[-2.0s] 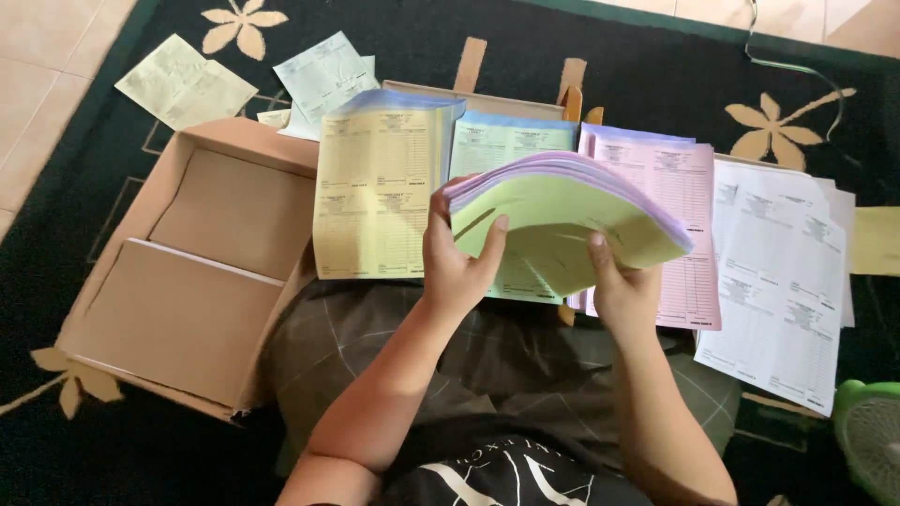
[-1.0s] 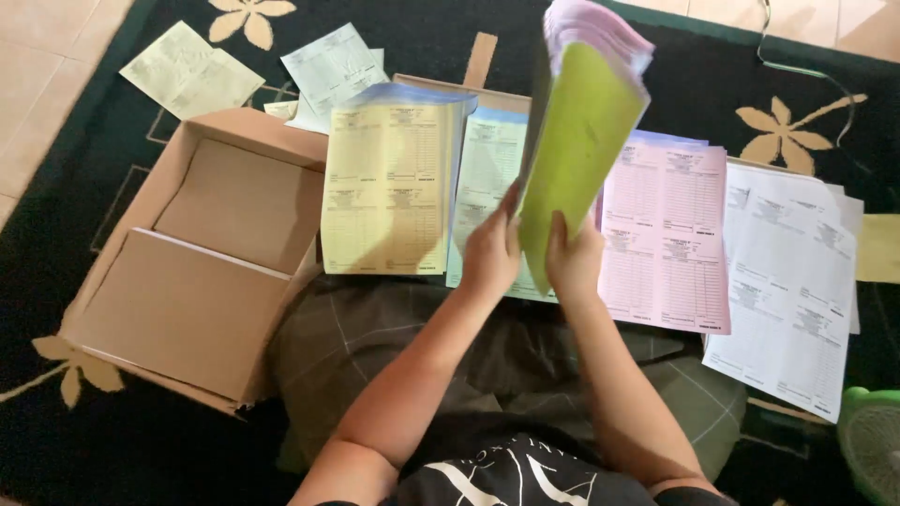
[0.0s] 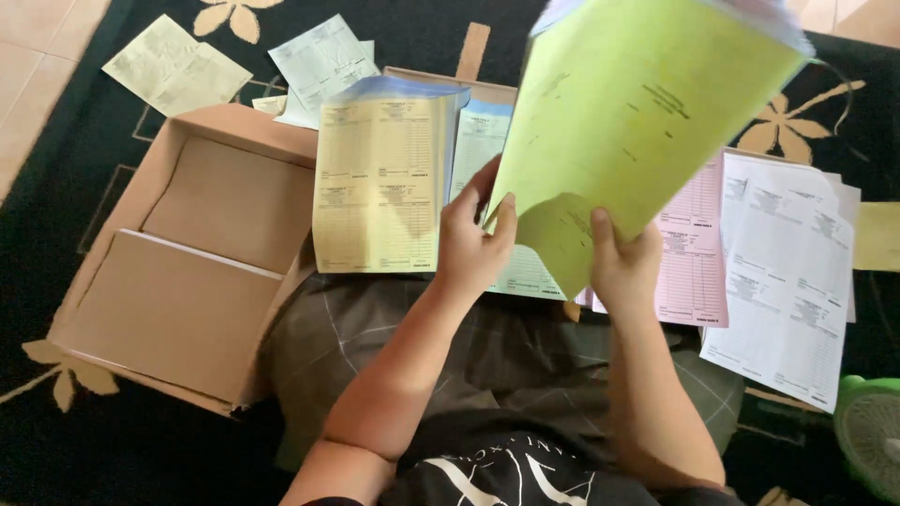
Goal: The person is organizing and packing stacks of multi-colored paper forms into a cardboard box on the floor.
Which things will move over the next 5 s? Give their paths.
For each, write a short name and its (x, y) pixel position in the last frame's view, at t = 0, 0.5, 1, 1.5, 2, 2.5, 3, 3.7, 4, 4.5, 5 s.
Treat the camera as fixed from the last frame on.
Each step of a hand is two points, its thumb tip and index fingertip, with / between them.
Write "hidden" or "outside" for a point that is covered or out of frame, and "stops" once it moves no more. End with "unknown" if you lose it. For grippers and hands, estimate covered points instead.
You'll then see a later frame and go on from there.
thick stack of multi-colored forms: (633, 126) (579, 125) (570, 198) (626, 126) (580, 129) (574, 198) (586, 115) (564, 126) (634, 123) (574, 109) (588, 186)
left hand: (512, 198)/(508, 152) (520, 206)/(518, 167) (507, 177)/(465, 119) (501, 194)/(499, 151) (505, 196)/(505, 173) (511, 197)/(467, 130) (509, 192)/(512, 155) (511, 200)/(520, 164) (526, 195)/(497, 134) (523, 196)/(527, 162) (521, 197)/(492, 156)
right hand: (597, 209)/(595, 197) (565, 201)/(572, 191) (611, 210)/(630, 184) (593, 215)/(595, 203) (559, 197)/(576, 185) (607, 204)/(636, 169) (579, 192)/(580, 181) (556, 199)/(557, 184) (607, 202)/(622, 173) (547, 194)/(559, 177) (597, 220)/(617, 192)

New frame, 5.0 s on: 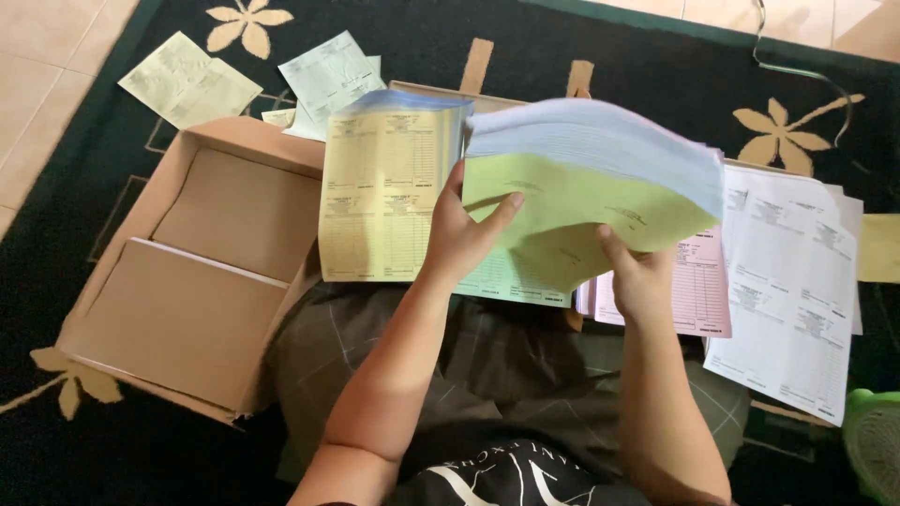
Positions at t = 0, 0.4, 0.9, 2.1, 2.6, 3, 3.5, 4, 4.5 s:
thick stack of multi-colored forms: (588, 194) (492, 245) (499, 282) (541, 226) (537, 220) (525, 216) (443, 260) (253, 201) (259, 205)
brown paper cover sheet: hidden (496, 232) (500, 273) (542, 234) (537, 227) (525, 220) (443, 260) (255, 199) (259, 205)
left hand: (522, 204)/(493, 165) (376, 258)/(456, 223) (430, 309)/(429, 288) (444, 242)/(420, 201) (434, 223)/(421, 194) (439, 231)/(413, 200) (353, 263)/(336, 229) (215, 266)/(201, 256) (207, 267)/(187, 251)
right hand: (597, 228)/(616, 200) (527, 301)/(521, 278) (572, 299)/(614, 238) (610, 257)/(641, 221) (615, 242)/(624, 227) (600, 256)/(598, 240) (525, 308)/(543, 341) (338, 248)/(339, 253) (320, 221)/(325, 206)

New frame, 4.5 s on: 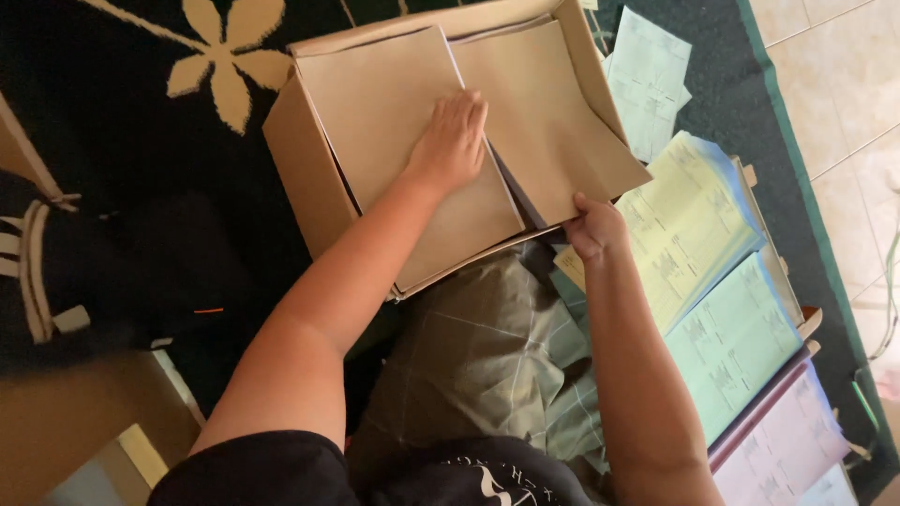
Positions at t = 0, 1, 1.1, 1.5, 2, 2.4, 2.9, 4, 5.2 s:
thick stack of multi-colored forms: (541, 119) (554, 156) (554, 146) (531, 118) (561, 124) (560, 124) (551, 118) (556, 138) (547, 123)
brown paper cover sheet: (541, 119) (556, 159) (556, 149) (536, 121) (568, 125) (567, 126) (555, 122) (563, 143) (547, 129)
left hand: (479, 134)/(483, 104) (500, 158)/(496, 140) (505, 154)/(494, 136) (495, 158)/(491, 142) (502, 161)/(497, 147) (501, 160)/(498, 146) (501, 157)/(497, 141) (484, 154)/(491, 148) (505, 182)/(508, 158)
right hand: (578, 193)/(586, 182) (569, 194)/(586, 179) (571, 195)/(590, 177) (570, 187)/(588, 190) (560, 189)/(589, 173) (565, 187)/(577, 179) (560, 193)/(587, 184) (491, 204)/(513, 190) (575, 193)/(615, 171)

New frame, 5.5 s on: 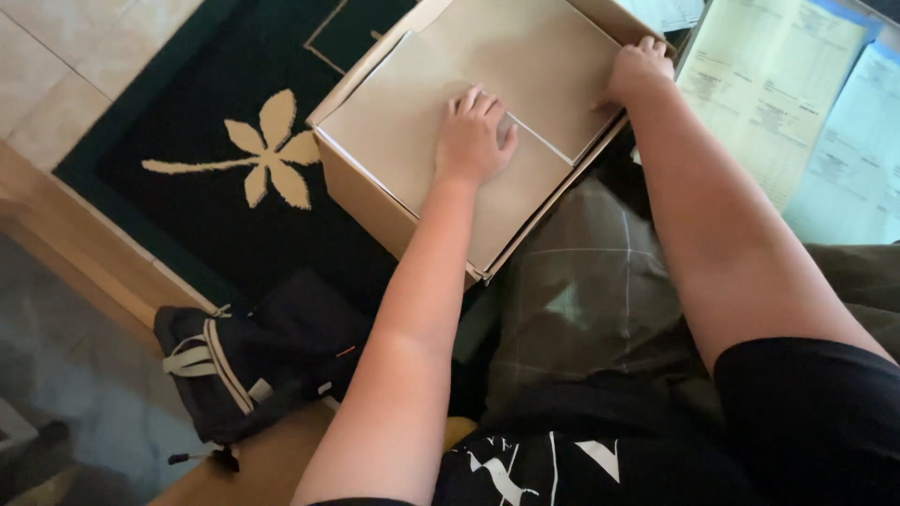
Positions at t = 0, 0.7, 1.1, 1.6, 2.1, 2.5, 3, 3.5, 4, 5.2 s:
brown paper cover sheet: (523, 63) (528, 63) (534, 59) (777, 96) outside outside outside outside outside outside
left hand: (514, 127)/(505, 112) (515, 123)/(509, 107) (515, 127)/(512, 110) (495, 125)/(503, 109) (752, 339)/(746, 320) outside outside outside outside (789, 262)/(825, 238)
right hand: (590, 111)/(636, 45) (594, 110)/(646, 40) (603, 51)/(606, 57) (805, 164)/(818, 130) outside outside outside outside outside outside

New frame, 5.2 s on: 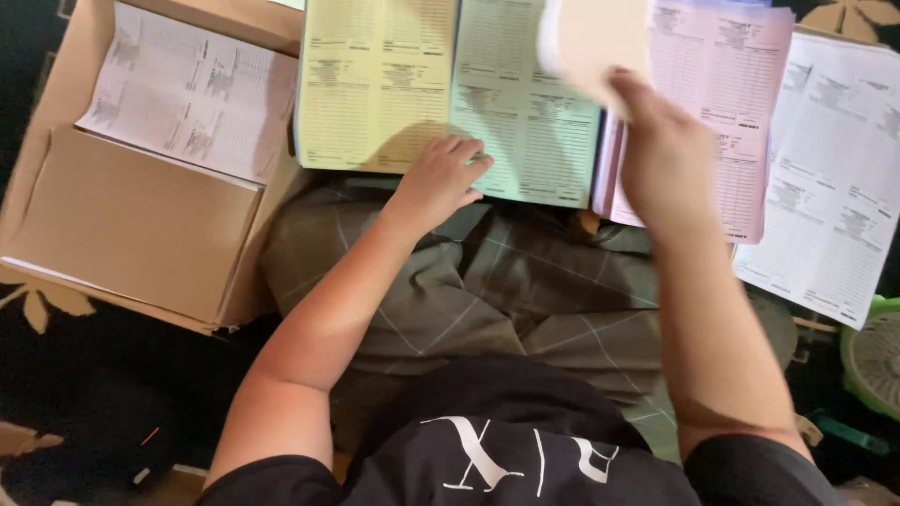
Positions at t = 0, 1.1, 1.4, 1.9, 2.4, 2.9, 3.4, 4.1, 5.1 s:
brown paper cover sheet: (598, 42) (541, 60) (537, 60) (536, 65) (537, 66) (522, 71) (533, 59) (371, 67) (383, 62)
left hand: (474, 193)/(487, 162) (476, 189)/(447, 139) (472, 192)/(452, 135) (471, 187)/(452, 136) (469, 183)/(455, 137) (465, 168)/(471, 171) (400, 140)/(397, 117) (339, 169)/(337, 153) (323, 135)/(320, 140)
right hand: (647, 119)/(616, 75) (540, 159)/(544, 176) (532, 160)/(540, 181) (536, 158)/(547, 185) (540, 156)/(549, 188) (521, 169)/(509, 148) (550, 162)/(548, 159) (371, 138)/(366, 118) (357, 152)/(362, 120)

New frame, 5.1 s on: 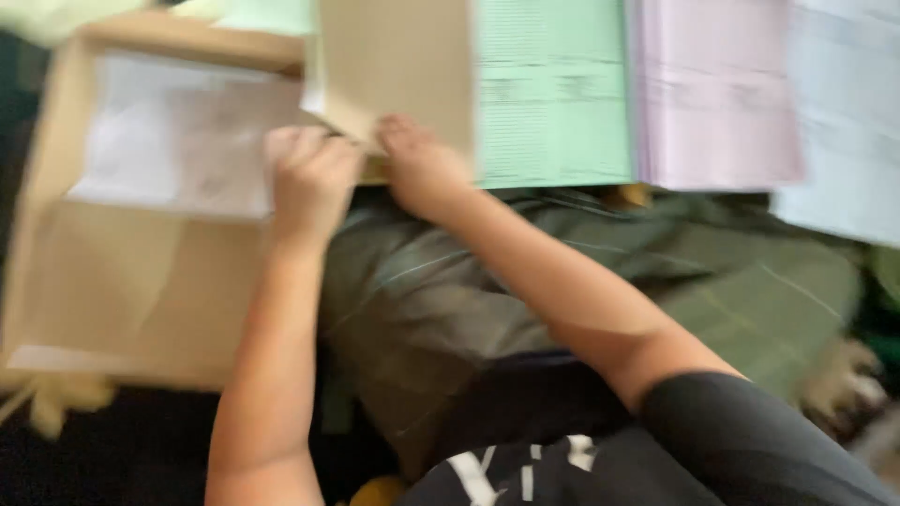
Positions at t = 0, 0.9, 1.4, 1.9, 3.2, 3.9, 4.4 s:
brown paper cover sheet: (397, 67) outside (897, 146) (798, 73) (549, 73) (550, 76) (547, 69)
left hand: (357, 149)/(354, 154) (790, 226)/(792, 207) (871, 210)/(864, 209) (671, 199)/(676, 170) (515, 187)/(497, 192) (513, 193)/(500, 187) (524, 197)/(524, 181)
right hand: (381, 165)/(382, 131) outside/(899, 164) (856, 221)/(872, 181) (789, 123)/(772, 104) (571, 182)/(540, 146) (569, 189)/(537, 147) (565, 179)/(536, 144)

